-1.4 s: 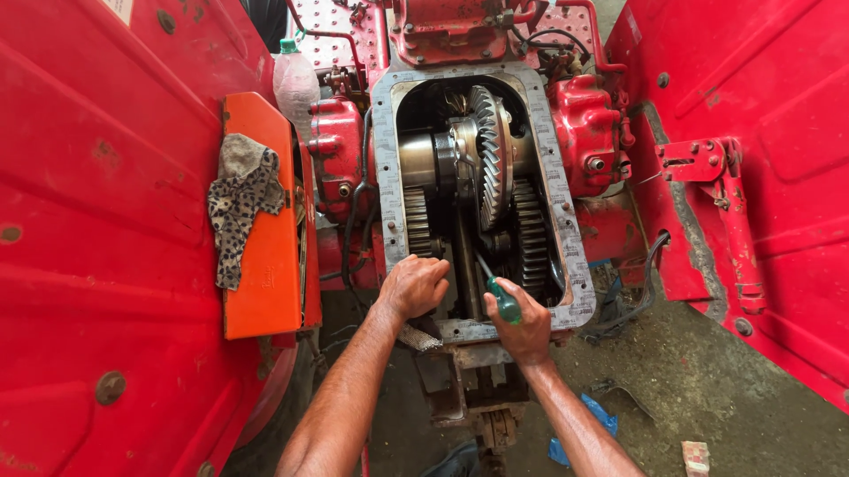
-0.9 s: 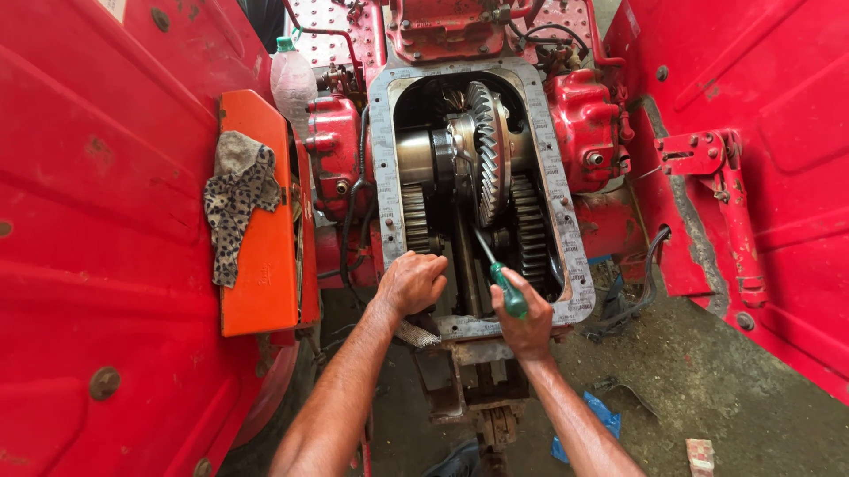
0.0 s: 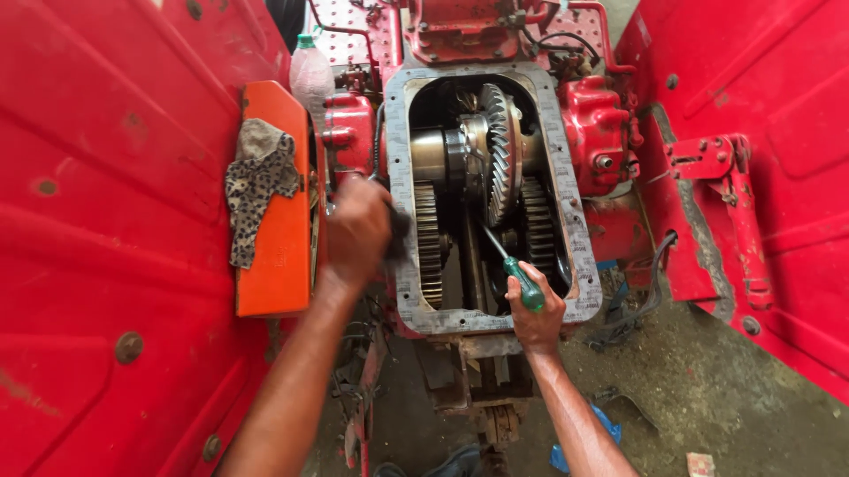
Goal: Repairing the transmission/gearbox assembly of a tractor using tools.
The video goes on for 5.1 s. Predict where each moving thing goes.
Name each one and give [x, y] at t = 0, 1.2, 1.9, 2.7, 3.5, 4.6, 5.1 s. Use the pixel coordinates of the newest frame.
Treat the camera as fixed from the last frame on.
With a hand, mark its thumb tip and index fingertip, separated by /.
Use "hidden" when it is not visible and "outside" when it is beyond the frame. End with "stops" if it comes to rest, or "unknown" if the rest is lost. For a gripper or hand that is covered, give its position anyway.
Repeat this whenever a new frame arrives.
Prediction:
black cloth: [394, 232] [270, 151] [261, 160] stops
left hand: [373, 193]/[381, 200] [365, 184]/[336, 202] [406, 191]/[390, 200] [469, 273]/[467, 265] stops

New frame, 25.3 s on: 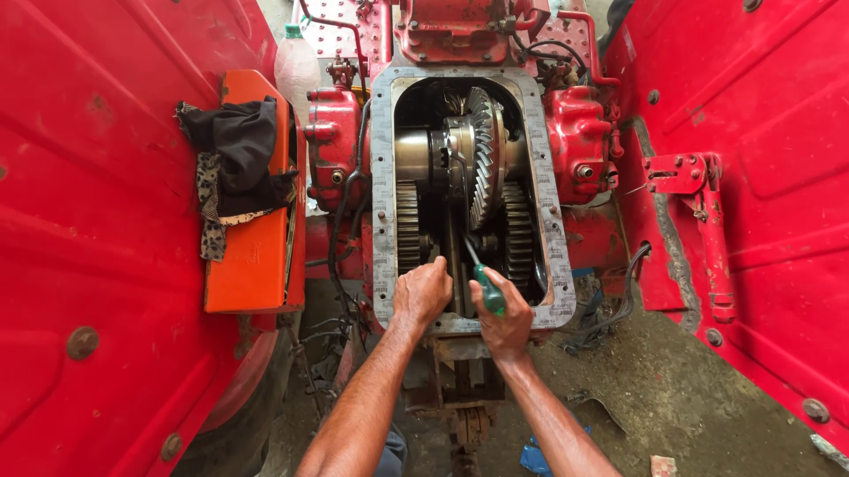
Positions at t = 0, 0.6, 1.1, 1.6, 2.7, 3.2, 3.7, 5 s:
green-handled screwdriver: [480, 272] [479, 258] [480, 256] [483, 253] [420, 285] [427, 279] stops
left hand: [445, 273]/[437, 275] [445, 272]/[437, 274] [444, 272]/[437, 275] [444, 271]/[437, 275] [445, 257]/[432, 267] [444, 246]/[433, 261] stops
right hand: [472, 285]/[484, 270] [472, 271]/[484, 257] [476, 269]/[487, 256] [483, 266]/[491, 256] [423, 296]/[416, 257] [436, 139]/[443, 123] [450, 136]/[446, 145] [493, 133]/[483, 127]

